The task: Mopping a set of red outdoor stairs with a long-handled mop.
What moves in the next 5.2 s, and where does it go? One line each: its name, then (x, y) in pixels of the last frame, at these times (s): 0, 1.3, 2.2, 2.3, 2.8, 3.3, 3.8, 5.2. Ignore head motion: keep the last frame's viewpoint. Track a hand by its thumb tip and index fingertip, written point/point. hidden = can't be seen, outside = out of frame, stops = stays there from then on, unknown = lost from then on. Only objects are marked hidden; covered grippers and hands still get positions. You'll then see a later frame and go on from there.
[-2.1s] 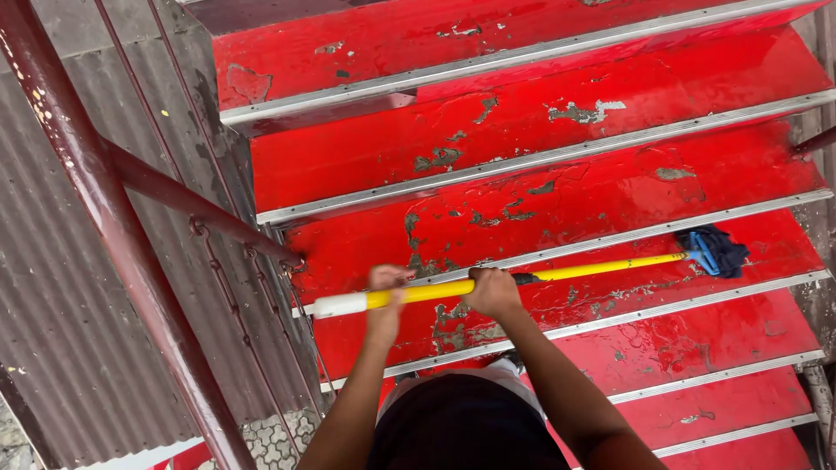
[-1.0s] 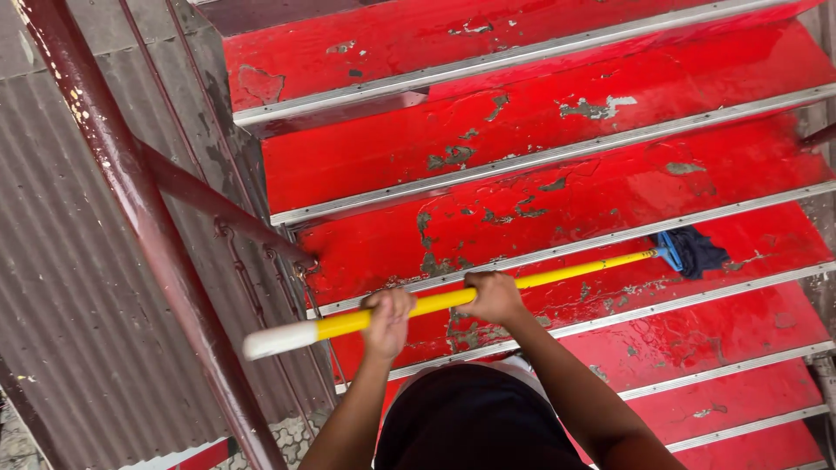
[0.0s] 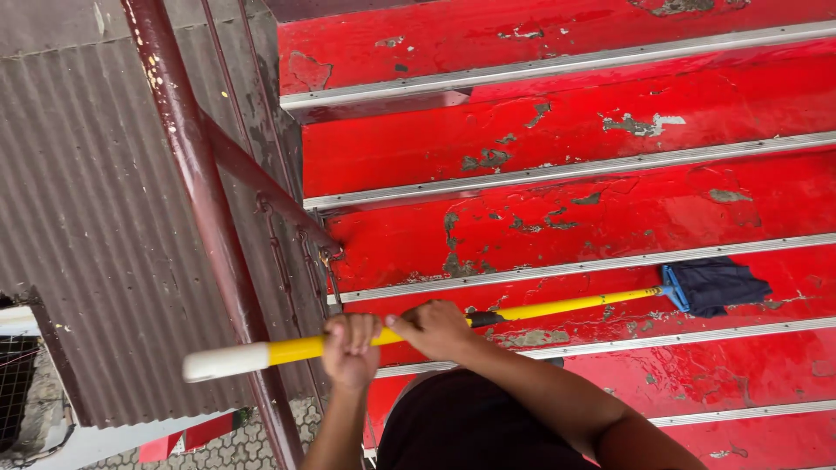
yellow-handled mop with dark cloth head: (486, 319) (583, 329) (502, 306) (515, 305) (436, 337) (462, 316) (460, 312) (480, 328)
left hand: (334, 328)/(343, 348) (483, 330)/(486, 350) (397, 305)/(404, 324) (435, 300)/(443, 313) (274, 367)/(292, 384) (341, 327)/(354, 341) (343, 320)/(363, 325) (439, 330)/(447, 341)
right hand: (389, 322)/(402, 334) (544, 307)/(545, 318) (470, 290)/(476, 304) (491, 284)/(496, 294) (394, 325)/(403, 333) (427, 306)/(444, 326) (432, 299)/(442, 317) (475, 305)/(491, 331)

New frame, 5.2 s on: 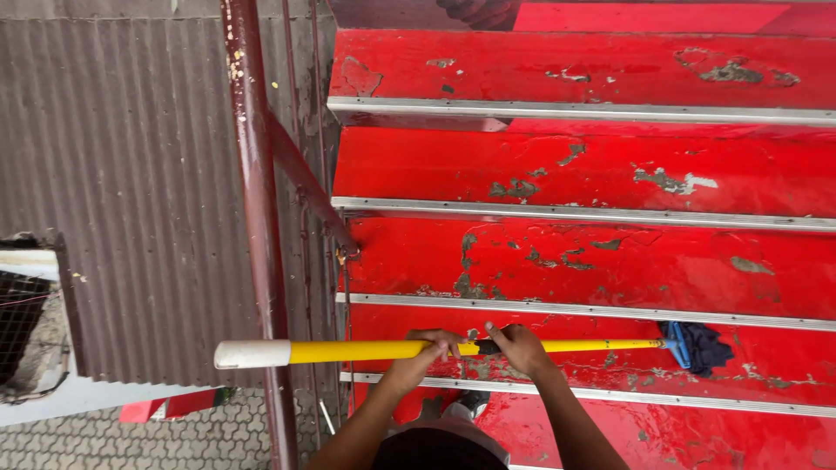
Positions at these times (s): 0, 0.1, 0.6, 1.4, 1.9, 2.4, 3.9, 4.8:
yellow-handled mop with dark cloth head: (489, 347) (481, 352) (311, 355) (393, 303) (359, 312) (483, 343) (596, 368) (491, 343)
left hand: (447, 340)/(453, 353) (438, 350)/(444, 359) (200, 362)/(213, 376) (328, 291)/(337, 299) (245, 296)/(260, 312) (431, 346)/(438, 334) (551, 368)/(551, 362) (302, 358)/(337, 353)
right hand: (487, 323)/(498, 353) (479, 326)/(498, 353) (320, 331)/(343, 361) (411, 278)/(417, 312) (372, 290)/(394, 325) (496, 322)/(499, 338) (576, 338)/(569, 364) (495, 319)/(491, 339)

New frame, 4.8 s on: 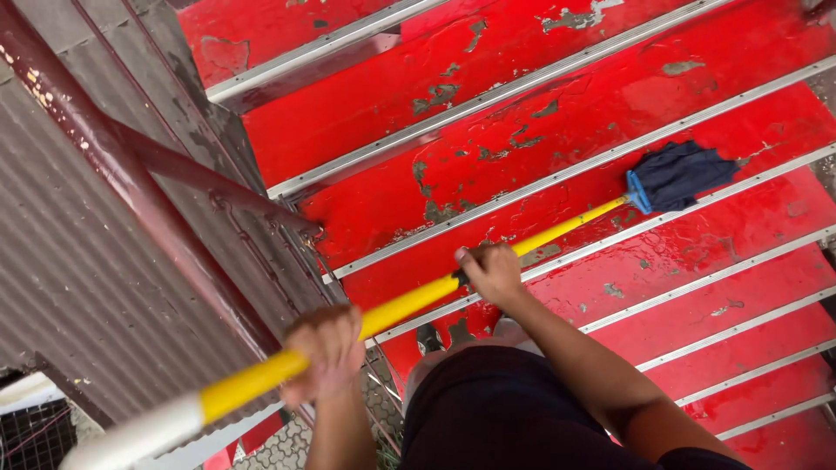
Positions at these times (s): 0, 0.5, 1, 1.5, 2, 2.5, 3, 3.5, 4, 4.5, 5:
yellow-handled mop with dark cloth head: (465, 275) (545, 238) (580, 233) (618, 191) (688, 159) (601, 188) (637, 186) (611, 196) (619, 207) (637, 201) (589, 241)
left hand: (284, 399)/(321, 370) (471, 294)/(464, 301) (497, 287)/(490, 294) (487, 309)/(487, 295) (602, 236)/(591, 236) (420, 283)/(421, 285) (502, 232)/(496, 238) (461, 252)/(455, 256) (465, 273)/(457, 277) (504, 246)/(501, 252) (424, 347)/(421, 342)
right hand: (459, 250)/(466, 269) (542, 220)/(542, 232) (513, 249)/(514, 260) (547, 224)/(552, 231) (619, 190)/(620, 200) (516, 205)/(516, 224) (564, 192)/(568, 213) (536, 202)/(540, 225) (533, 216)/(540, 237) (562, 205)/(575, 226) (508, 256)/(513, 270)

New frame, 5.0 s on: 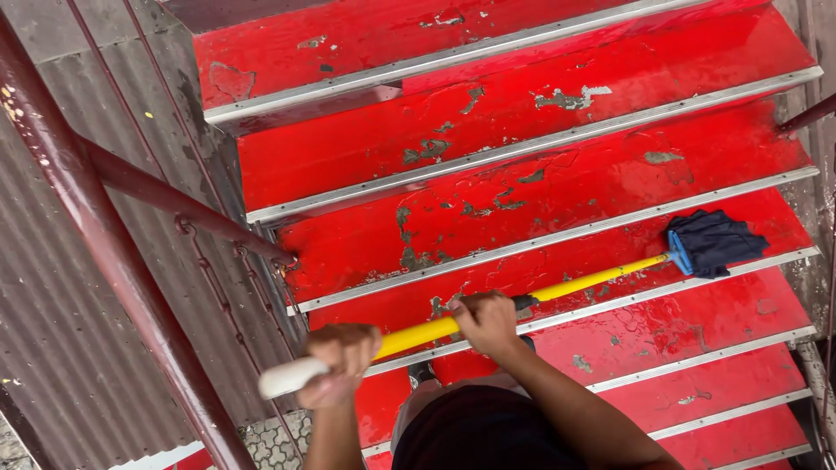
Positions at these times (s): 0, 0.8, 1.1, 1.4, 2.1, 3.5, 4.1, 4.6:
yellow-handled mop with dark cloth head: (522, 302) (529, 281) (485, 281) (539, 259) (468, 277) (426, 304) (529, 287) (452, 300)
left hand: (328, 380)/(333, 374) (376, 353)/(374, 345) (275, 393)/(274, 383) (402, 304)/(396, 308) (264, 354)/(267, 353) (187, 388)/(197, 384) (393, 302)/(388, 309) (275, 335)/(278, 341)
right hand: (453, 302)/(458, 317) (475, 284)/(476, 294) (414, 292)/(430, 311) (487, 258)/(494, 276) (420, 271)/(428, 292) (378, 295)/(390, 313) (486, 271)/(490, 286) (412, 286)/(419, 300)

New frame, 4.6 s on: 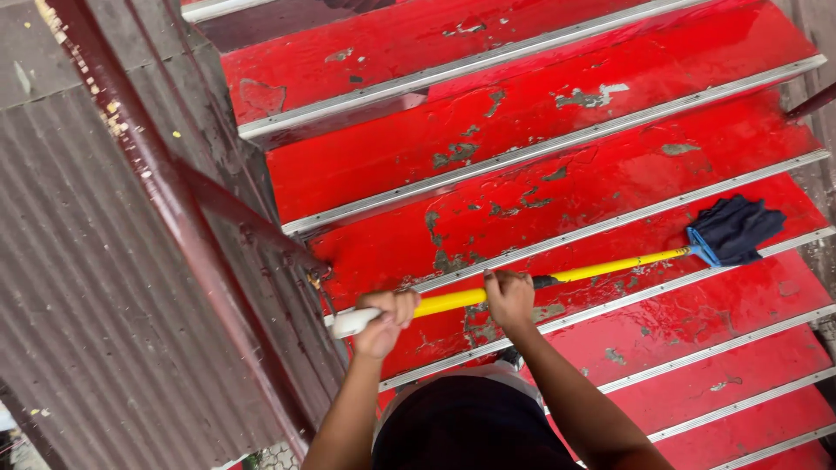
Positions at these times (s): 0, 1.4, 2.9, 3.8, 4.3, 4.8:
yellow-handled mop with dark cloth head: (543, 281) (487, 301) (649, 254) (673, 246) (608, 272) (534, 305)
left hand: (389, 316)/(384, 324) (287, 370)/(288, 362) (530, 303)/(523, 303) (569, 292)/(554, 294) (482, 335)/(469, 338) (384, 392)/(388, 393)
right hand: (488, 273)/(491, 288) (413, 300)/(424, 312) (565, 263)/(565, 272) (597, 253)/(598, 268) (528, 281)/(530, 291) (464, 321)/(472, 327)

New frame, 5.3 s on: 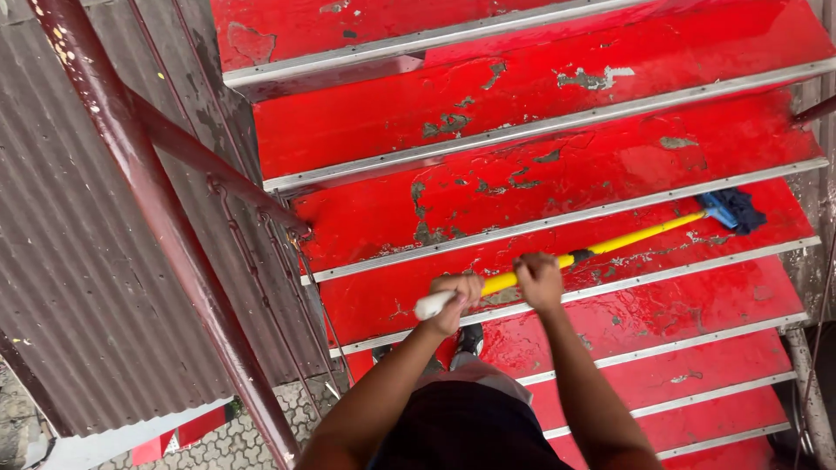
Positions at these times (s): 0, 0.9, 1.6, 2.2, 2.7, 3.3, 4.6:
yellow-handled mop with dark cloth head: (580, 255) (429, 298) (441, 293) (487, 274) (453, 279) (426, 290) (410, 286)
left hand: (465, 295)/(459, 302) (248, 372)/(263, 373) (270, 342)/(270, 347) (338, 309)/(356, 297) (280, 297)/(288, 311) (265, 316)/(285, 324) (201, 302)/(217, 319)
right hand: (516, 260)/(520, 267) (355, 308)/(368, 317) (369, 283)/(378, 298) (422, 265)/(425, 274) (458, 247)/(457, 267) (423, 269)/(431, 283) (394, 260)/(416, 294)

